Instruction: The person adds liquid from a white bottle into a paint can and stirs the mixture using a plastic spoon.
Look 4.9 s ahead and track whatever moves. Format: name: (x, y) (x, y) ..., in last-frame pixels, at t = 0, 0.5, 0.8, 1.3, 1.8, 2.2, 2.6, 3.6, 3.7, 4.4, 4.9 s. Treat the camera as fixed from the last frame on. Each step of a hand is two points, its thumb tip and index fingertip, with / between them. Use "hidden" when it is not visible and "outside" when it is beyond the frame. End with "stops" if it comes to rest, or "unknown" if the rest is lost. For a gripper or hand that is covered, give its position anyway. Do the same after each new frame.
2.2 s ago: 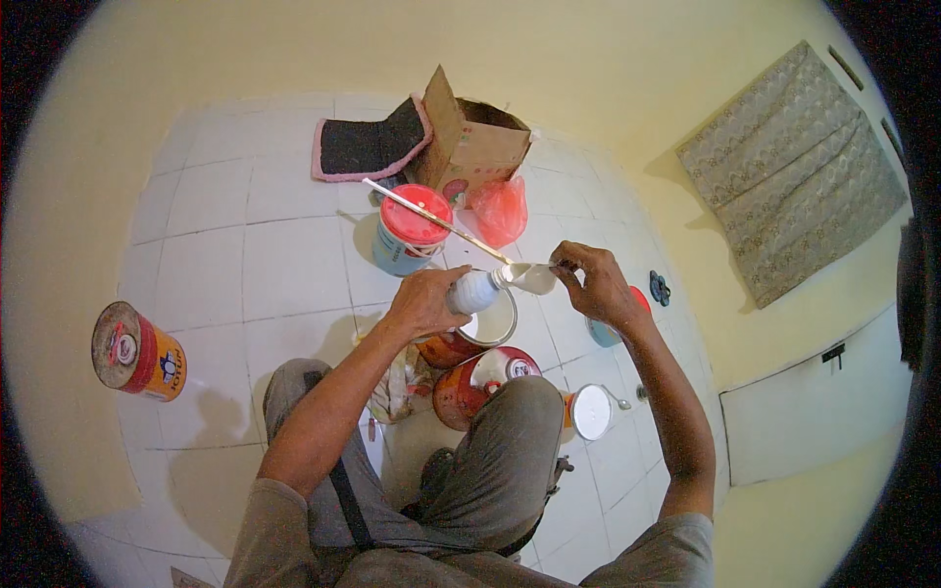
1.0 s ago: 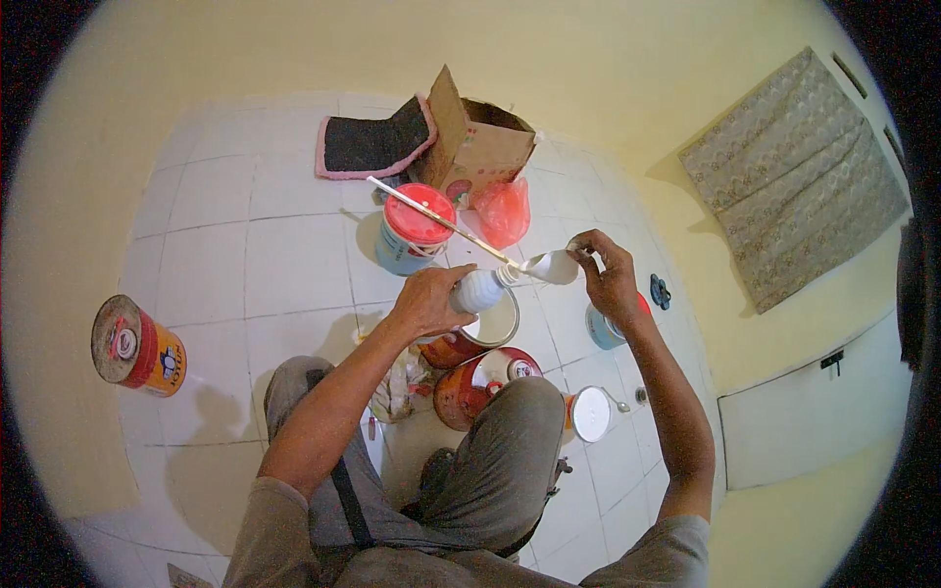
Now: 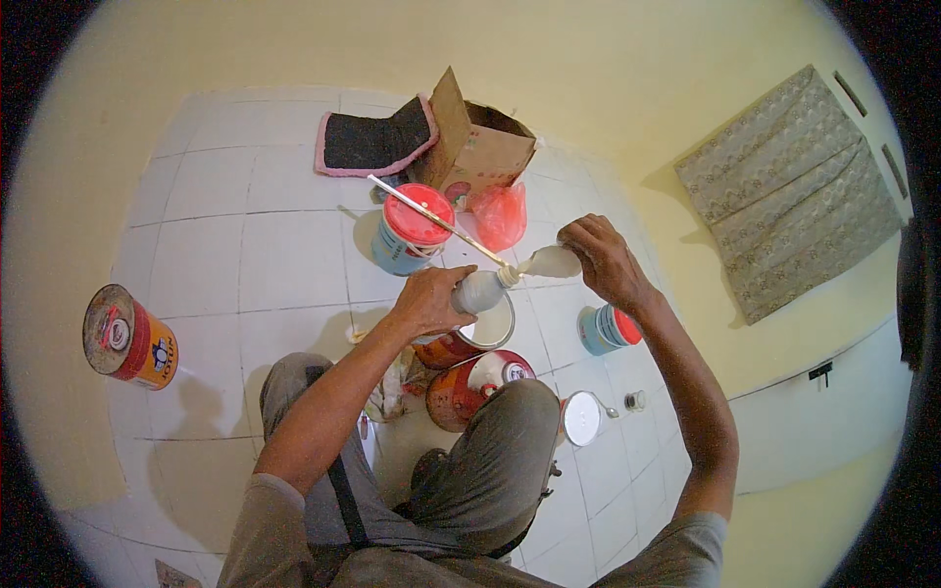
paint-coated plastic scoop: (553, 262) (551, 259) (550, 257) (548, 255) (543, 255) (543, 254) (541, 257) (533, 265) (536, 269) (536, 281) (533, 281)
right hand: (572, 248)/(561, 236) (571, 249)/(554, 233) (572, 248)/(553, 231) (569, 244)/(549, 232) (560, 243)/(543, 231) (561, 239)/(542, 230) (555, 243)/(538, 233) (548, 256)/(537, 244) (549, 258)/(542, 246) (558, 271)/(555, 262) (554, 271)/(551, 264)

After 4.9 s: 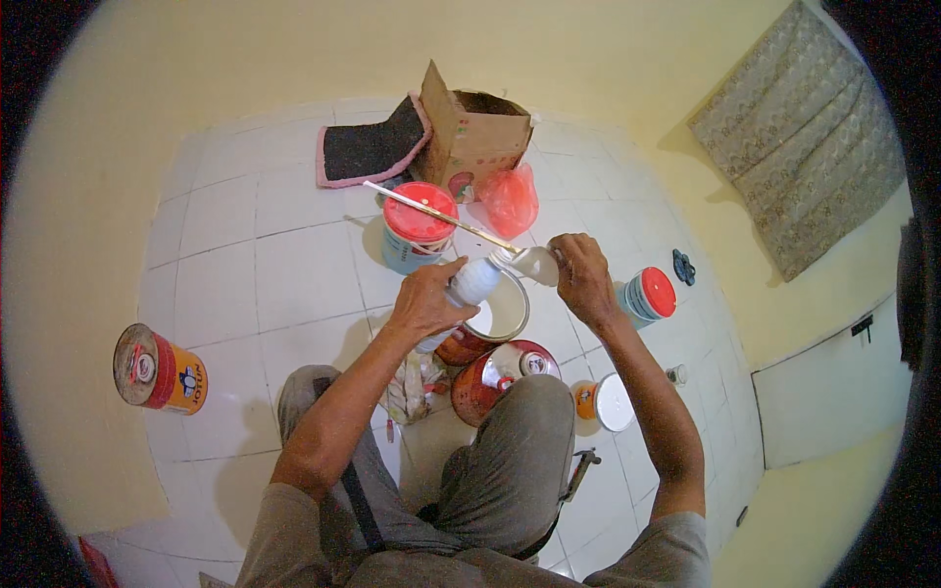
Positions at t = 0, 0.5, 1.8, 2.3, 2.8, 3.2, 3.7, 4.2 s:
white plastic bottle: (465, 290) (446, 288) (416, 285) (417, 285) (426, 283) (429, 284) (430, 287) (440, 288)
paint-coated plastic scoop: (535, 265) (522, 272) hidden hidden (484, 295) (500, 298) (503, 296) (529, 273)
left hand: (471, 311)/(460, 256) (451, 307)/(442, 256) (421, 310)/(413, 248) (423, 311)/(415, 247) (430, 308)/(425, 250) (432, 312)/(428, 248) (434, 311)/(430, 253) (440, 309)/(435, 256)
right hand: (556, 252)/(552, 245) (538, 257)/(536, 251) (472, 296)/(476, 293) (474, 292)/(476, 291) (496, 292)/(501, 290) (512, 298)/(515, 295) (522, 297)/(521, 291) (555, 265)/(555, 262)

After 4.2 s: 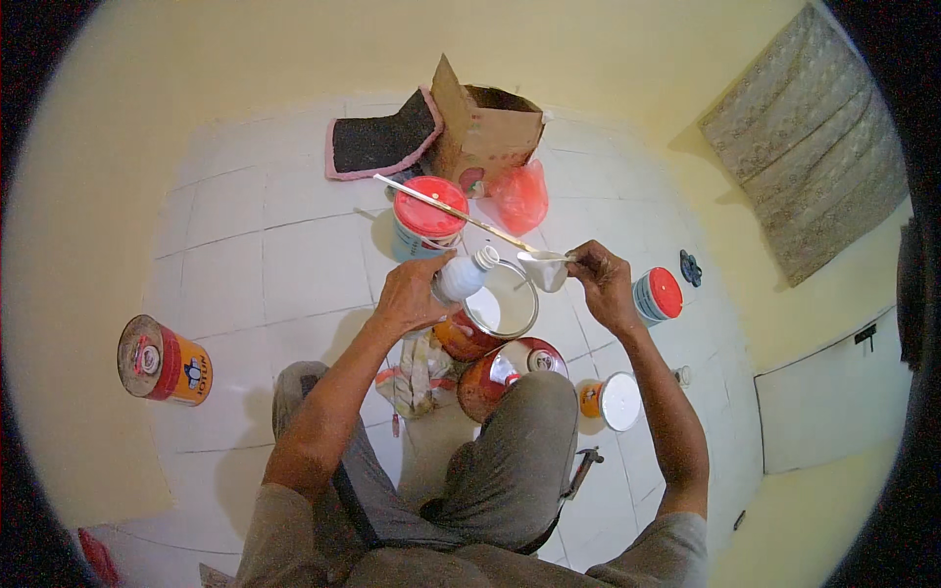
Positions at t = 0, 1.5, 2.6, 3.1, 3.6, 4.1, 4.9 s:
white plastic bottle: (454, 282) (479, 291) stops
paint-coated plastic scoop: (544, 270) (560, 258) (561, 253) (560, 252) stops
left hand: (454, 304)/(450, 251) (475, 315)/(478, 259) (480, 315)/(483, 257) stops
right hand: (570, 263)/(570, 261) (580, 239)/(578, 234) (579, 236)/(569, 226) (572, 242)/(564, 226) (575, 237)/(557, 222) (572, 241)/(547, 223) (567, 233)/(539, 225)

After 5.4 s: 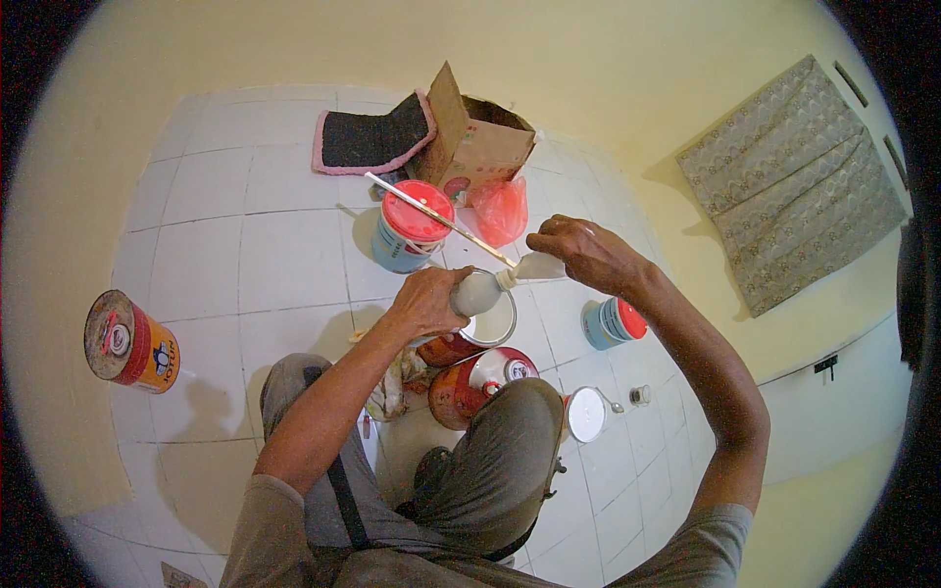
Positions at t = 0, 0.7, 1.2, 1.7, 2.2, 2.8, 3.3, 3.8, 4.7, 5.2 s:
white plastic bottle: (468, 297) (468, 297) (465, 296) (454, 295) (428, 294) (400, 309) (415, 311) (423, 302) (421, 297) (418, 291)
paint-coated plastic scoop: (540, 268) (537, 269) (531, 274) (529, 282) (477, 310) (467, 316) (486, 319) hidden hidden hidden
left hand: (462, 322)/(473, 265) (458, 319)/(468, 270) (459, 322)/(470, 266) (449, 317)/(456, 266) (431, 316)/(432, 263) (405, 325)/(413, 279) (422, 331)/(421, 280) (429, 321)/(426, 268) (430, 320)/(424, 254) (426, 321)/(414, 248)
right hand: (555, 251)/(534, 242) (550, 255)/(529, 244) (546, 265)/(531, 255) (549, 271)/(542, 264) (483, 301)/(478, 295) (479, 307)/(483, 304) (504, 323)/(502, 310) (475, 300)/(444, 280) (490, 315)/(465, 279) (455, 299)/(474, 233)

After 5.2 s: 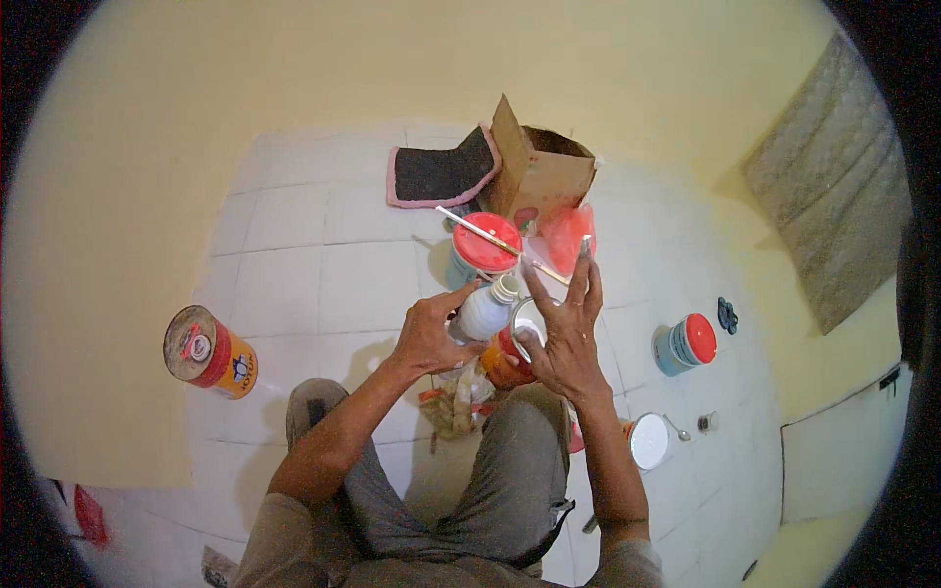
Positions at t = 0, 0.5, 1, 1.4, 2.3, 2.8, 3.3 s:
white plastic bottle: (479, 316) (467, 313) (457, 308) (463, 307) (461, 304) (443, 287) (348, 306)
left hand: (486, 343)/(476, 277) (479, 335)/(465, 274) (472, 330)/(457, 268) (478, 330)/(454, 267) (477, 329)/(458, 267) (454, 308)/(431, 266) (360, 325)/(352, 282)
right hand: (508, 323)/(526, 263) (520, 351)/(532, 295) (494, 335)/(508, 274) (507, 300)/(525, 257) (499, 333)/(508, 268) (571, 336)/(580, 299) (626, 359)/(576, 346)

